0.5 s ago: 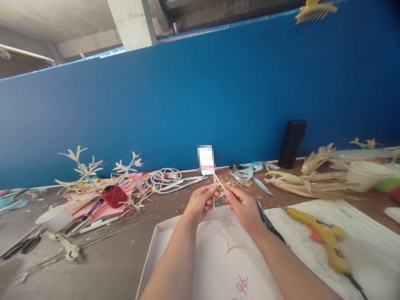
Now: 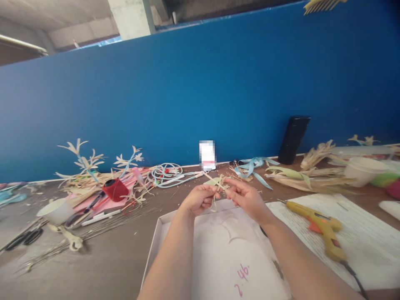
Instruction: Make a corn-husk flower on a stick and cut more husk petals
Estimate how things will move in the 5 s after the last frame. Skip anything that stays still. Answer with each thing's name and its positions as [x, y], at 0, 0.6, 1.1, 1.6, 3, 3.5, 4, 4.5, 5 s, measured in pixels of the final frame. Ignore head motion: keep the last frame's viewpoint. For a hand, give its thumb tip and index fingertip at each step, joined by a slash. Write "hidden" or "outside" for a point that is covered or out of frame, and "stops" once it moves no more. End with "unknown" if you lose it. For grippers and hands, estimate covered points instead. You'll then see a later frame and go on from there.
right hand: [228, 190]/[224, 180] [227, 191]/[222, 188] [226, 192]/[221, 186] [227, 191]/[219, 186] [225, 190]/[220, 186] [229, 186]/[226, 181] [225, 190]/[223, 183] [224, 192]/[223, 186] [224, 193]/[221, 188]

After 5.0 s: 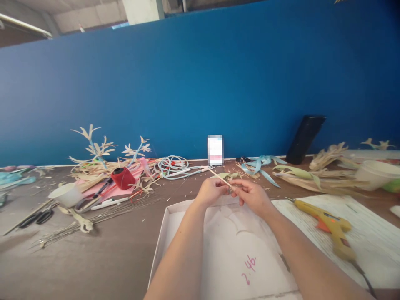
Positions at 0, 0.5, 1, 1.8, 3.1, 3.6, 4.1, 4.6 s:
thin wooden stick: [223, 179] [223, 179] [225, 177] [226, 180] [246, 177] [247, 175] [243, 168] [235, 172]
right hand: [233, 187]/[229, 182] [234, 187]/[228, 181] [239, 185]/[231, 178] [232, 185]/[229, 179] [239, 182]/[235, 178] [237, 180]/[236, 182] [244, 175]/[236, 173] [241, 177]/[235, 171]

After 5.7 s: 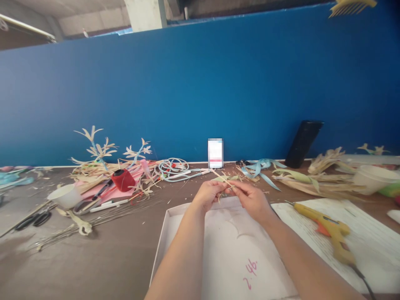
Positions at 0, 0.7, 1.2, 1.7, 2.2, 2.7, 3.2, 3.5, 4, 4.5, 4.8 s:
corn-husk flower: [225, 183] [226, 181] [225, 183] [227, 184] [227, 185] [226, 184] [219, 178] [218, 177] [229, 177] stops
thin wooden stick: [225, 181] [239, 170] [227, 181] [233, 182] [232, 182] [230, 182] [258, 171] [255, 187] [258, 179] stops
left hand: [229, 183]/[229, 190] [227, 184]/[228, 186] [230, 186]/[229, 190] [229, 185]/[229, 188] [230, 186]/[230, 190] [229, 185]/[229, 189] [219, 180]/[221, 184] [216, 179]/[219, 180] [229, 179]/[234, 184] [227, 178]/[231, 182] [229, 180]/[236, 182]
right hand: [235, 188]/[229, 181] [245, 180]/[242, 171] [234, 188]/[230, 182] [238, 185]/[234, 175] [235, 186]/[232, 181] [233, 187]/[230, 180] [257, 180]/[256, 170] [257, 183]/[255, 170] [239, 182]/[234, 179] [232, 186]/[229, 181] [229, 188]/[227, 185]

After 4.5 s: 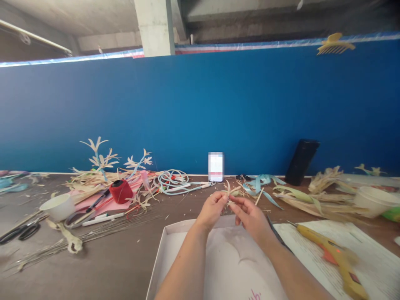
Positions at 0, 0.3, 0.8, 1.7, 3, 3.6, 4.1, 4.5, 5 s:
left hand: [228, 195]/[232, 199] [231, 197]/[237, 199] [233, 201]/[232, 196] [233, 201]/[234, 201] [230, 202]/[236, 200] [233, 202]/[235, 200] stops
right hand: [233, 203]/[229, 198] [230, 205]/[228, 202] [237, 202]/[236, 205] [235, 204]/[233, 207] [238, 200]/[237, 204] [239, 200]/[238, 203] stops

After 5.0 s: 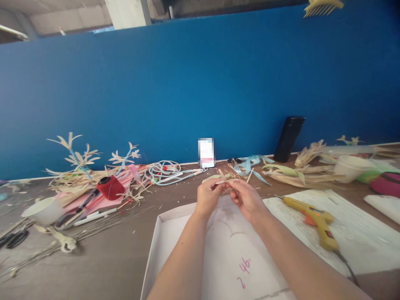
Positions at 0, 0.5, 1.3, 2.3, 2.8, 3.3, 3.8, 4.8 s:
corn-husk flower: [224, 178] [224, 178] [212, 178] [211, 178] [214, 177] [214, 177] [216, 177] [222, 179]
left hand: [225, 183]/[226, 181] [225, 183]/[227, 181] [210, 181]/[212, 178] [211, 181]/[212, 179] [212, 182]/[213, 180] [213, 182]/[214, 180] [215, 181]/[216, 179] [224, 185]/[223, 183]
right hand: [230, 181]/[229, 182] [230, 180]/[228, 182] [227, 200]/[227, 203] [222, 206]/[224, 208] [234, 180]/[235, 182] [231, 183]/[231, 179] [231, 183]/[231, 179] [233, 179]/[235, 172]

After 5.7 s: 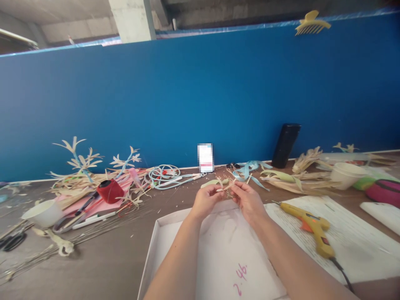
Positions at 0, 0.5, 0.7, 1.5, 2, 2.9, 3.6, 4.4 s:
right hand: [230, 184]/[231, 183] [235, 181]/[234, 180] [231, 184]/[230, 182] [230, 184]/[229, 185] [230, 184]/[229, 182] [229, 185]/[228, 178] [235, 188]/[233, 188] [228, 193]/[227, 189]

